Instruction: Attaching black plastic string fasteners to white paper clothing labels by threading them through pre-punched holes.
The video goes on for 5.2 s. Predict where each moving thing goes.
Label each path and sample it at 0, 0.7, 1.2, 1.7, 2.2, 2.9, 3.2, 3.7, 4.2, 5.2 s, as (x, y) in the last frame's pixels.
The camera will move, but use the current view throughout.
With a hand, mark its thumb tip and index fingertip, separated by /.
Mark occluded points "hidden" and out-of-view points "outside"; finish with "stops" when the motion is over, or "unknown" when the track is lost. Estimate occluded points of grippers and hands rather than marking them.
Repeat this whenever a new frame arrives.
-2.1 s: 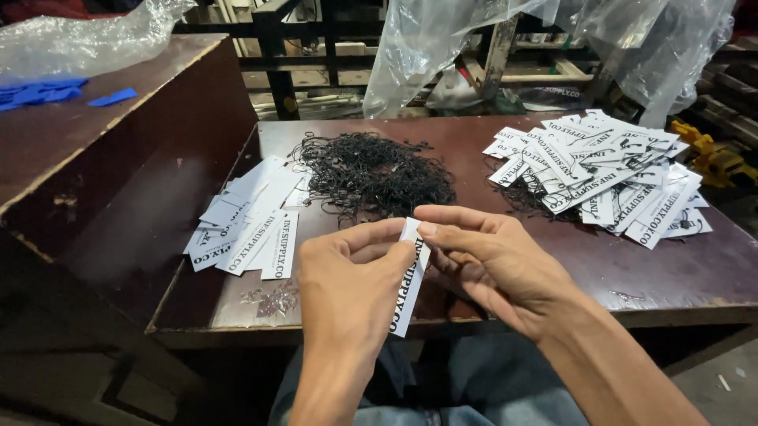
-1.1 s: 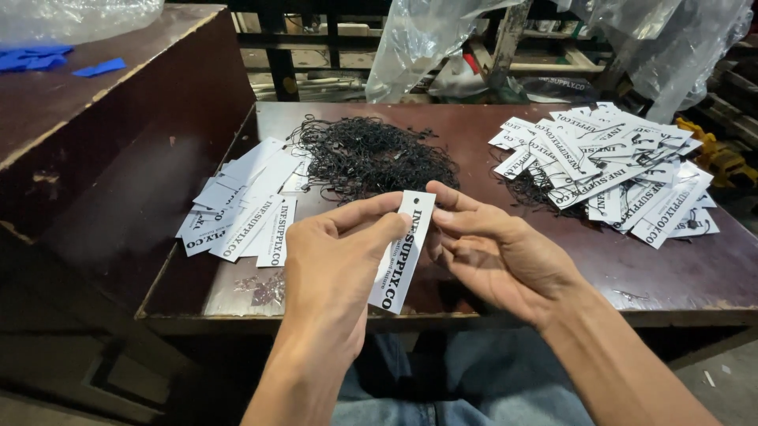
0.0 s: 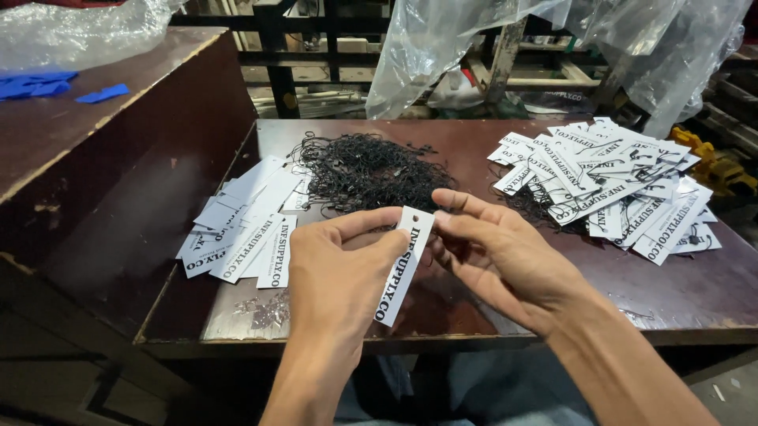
white paper clothing label: (403, 266) (404, 288) (412, 269) (429, 292) (432, 300) (446, 319) (481, 328) (505, 343) (516, 292) (658, 254)
black plastic string fastener: (434, 237) (419, 227) (430, 230) (436, 221) (424, 207) (406, 220) (413, 225) (422, 233) (471, 203) (620, 195)
left hand: (412, 234)/(418, 216) (413, 230)/(425, 201) (412, 207)/(431, 206) (419, 207)/(435, 199) (399, 217)/(419, 210) (343, 244)/(355, 237) (337, 256)/(349, 243) (337, 269)/(350, 261) (354, 274)/(367, 271) (368, 273)/(369, 243)
right hand: (440, 220)/(433, 196) (427, 229)/(431, 206) (431, 206)/(435, 185) (434, 203)/(445, 180) (444, 206)/(454, 192) (460, 207)/(467, 195) (479, 203)/(485, 192) (492, 197)/(499, 188) (506, 199)/(510, 187) (644, 169)/(648, 172)

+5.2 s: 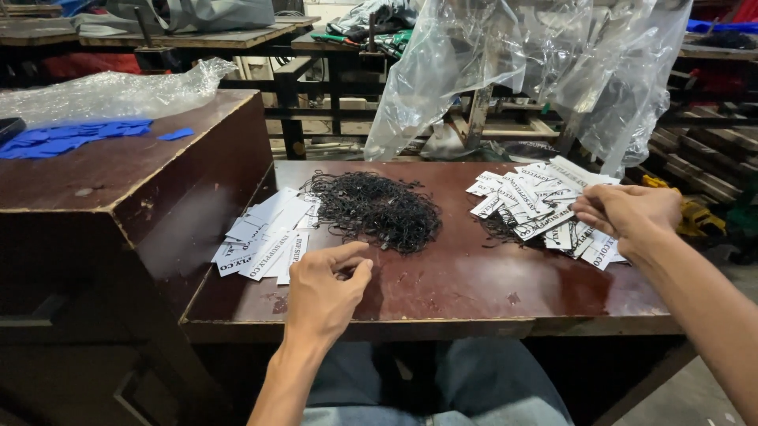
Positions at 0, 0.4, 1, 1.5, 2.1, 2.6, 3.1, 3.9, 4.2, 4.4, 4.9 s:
black plastic string fastener: hidden hidden hidden hidden (419, 219) (403, 216) (403, 243) (375, 240) (369, 238) (367, 238) (385, 234)
left hand: (367, 264)/(368, 244) (367, 265)/(368, 248) (314, 243)/(319, 227) (297, 250)/(292, 246) (304, 254)/(304, 248) (382, 219)/(385, 220) (407, 227)/(400, 222) (355, 233)/(346, 219) (346, 228)/(337, 217) (344, 228)/(334, 218) (381, 231)/(368, 220)
right hand: (584, 193)/(587, 196) (581, 194)/(587, 206) (534, 201)/(538, 207) (417, 253)/(417, 246) (426, 214)/(420, 210) (412, 207)/(412, 201) (393, 244)/(395, 234) (409, 257)/(416, 223) (409, 255)/(428, 217) (418, 249)/(426, 218) (388, 217)/(374, 230)

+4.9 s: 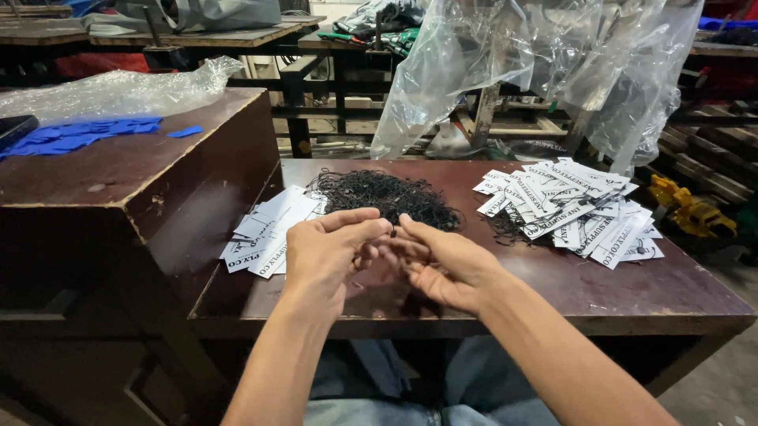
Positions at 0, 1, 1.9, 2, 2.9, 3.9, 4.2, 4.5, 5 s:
white paper clothing label: hidden hidden (297, 239) (297, 238) (387, 237) (394, 246) (393, 244) (397, 248) (399, 246)
black plastic string fastener: (392, 232) (439, 224) (428, 234) (428, 234) (412, 242) (417, 243) (412, 241) stops
left hand: (389, 229)/(376, 218) (311, 234)/(306, 219) (299, 245)/(289, 233) (297, 245)/(288, 233) (400, 238)/(389, 222) (408, 247)/(403, 240) (407, 247)/(401, 233) (403, 238)/(407, 225) (398, 238)/(408, 238)
right hand: (395, 215)/(381, 229) (448, 209)/(447, 211) (432, 224)/(432, 217) (432, 225)/(431, 219) (412, 239)/(417, 222) (423, 235)/(418, 223) (413, 240)/(414, 228) stops

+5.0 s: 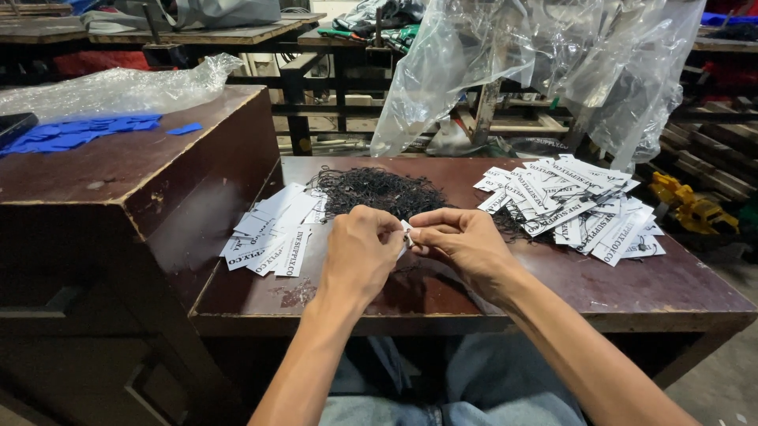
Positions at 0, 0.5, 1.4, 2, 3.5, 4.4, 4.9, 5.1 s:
white paper clothing label: (399, 244) (399, 243) (407, 241) (415, 237) (481, 197) (567, 201) stops
black plastic string fastener: (407, 237) (408, 230) (402, 232) (396, 233) (503, 210) hidden hidden hidden
left hand: (398, 235)/(408, 235) (391, 240)/(397, 243) (363, 243)/(372, 245) (345, 242)/(350, 242) (323, 258)/(317, 236) (322, 261)/(319, 239) (321, 262)/(321, 247) (318, 261)/(320, 248)
right hand: (410, 234)/(411, 222) (422, 231)/(424, 220) (438, 224)/(440, 217) (446, 223)/(450, 217) (513, 204)/(528, 189) (572, 202)/(578, 197) (552, 192)/(557, 199) (551, 196)/(556, 196)

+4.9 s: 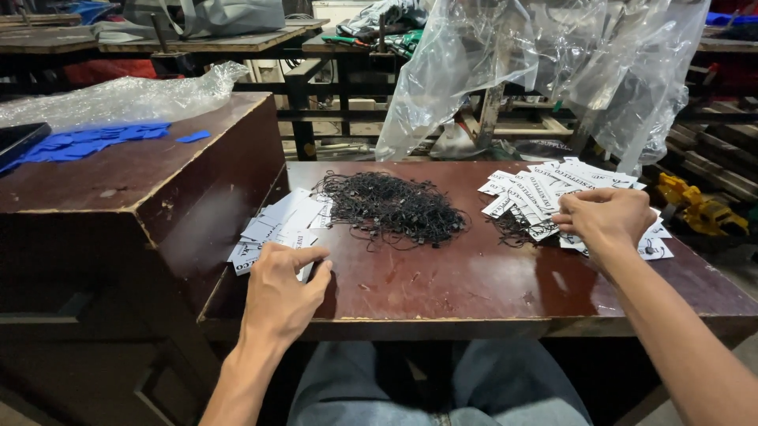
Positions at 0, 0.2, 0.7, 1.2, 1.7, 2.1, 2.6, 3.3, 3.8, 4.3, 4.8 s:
black plastic string fastener: hidden hidden hidden (423, 227) (426, 222) (401, 227) (393, 244) (392, 247) (357, 227) (326, 234) (320, 238)
left hand: (328, 266)/(328, 251) (325, 265)/(327, 251) (360, 256)/(361, 252) (362, 258)/(363, 252) (361, 255)/(364, 252) (380, 224)/(389, 234) (398, 232)/(398, 237) (389, 238)/(385, 228) (346, 211)/(344, 201) (321, 201)/(315, 191) (321, 201)/(315, 191)
right hand: (558, 194)/(563, 201) (556, 198)/(562, 199) (472, 221)/(472, 216) (425, 229)/(422, 221) (431, 224)/(424, 216) (412, 226)/(408, 218) (390, 256)/(388, 246) (400, 253)/(396, 248) (405, 252)/(413, 229) (409, 245)/(422, 227) (402, 245)/(420, 220)

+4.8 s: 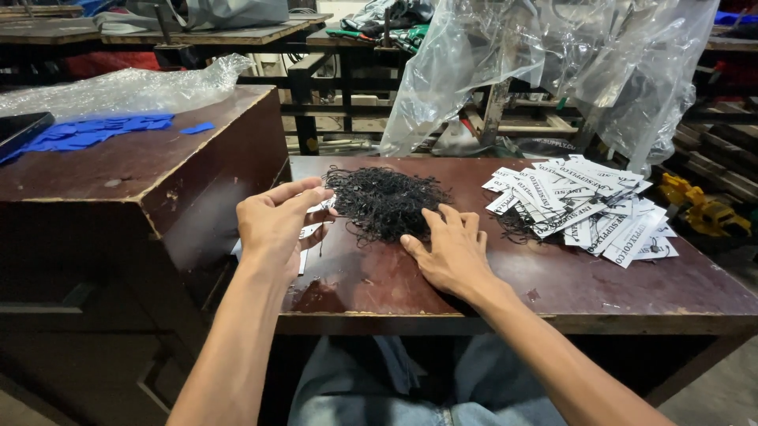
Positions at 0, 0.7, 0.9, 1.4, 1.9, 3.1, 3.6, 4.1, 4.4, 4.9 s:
black plastic string fastener: (323, 231) (345, 233) hidden hidden hidden hidden hidden hidden hidden hidden
black plastic string fastener: hidden hidden (400, 237) (377, 216) (356, 216) (307, 197) (297, 204) (348, 219) (362, 224) (342, 247)
left hand: (325, 194)/(319, 183) (336, 222)/(338, 203) (393, 235)/(382, 221) (369, 207)/(373, 202) (346, 193)/(349, 192) (288, 186)/(288, 187) (274, 192)/(274, 191) (308, 193)/(308, 195) (325, 204)/(308, 197) (337, 200)/(314, 191)
right hand: (405, 240)/(423, 215) (428, 224)/(427, 217) (433, 220)/(430, 213) (428, 216)/(420, 199) (445, 214)/(441, 211) (438, 224)/(437, 213) (447, 226)/(439, 204) (364, 226)/(357, 227) (383, 215)/(379, 217) (407, 213)/(404, 205)

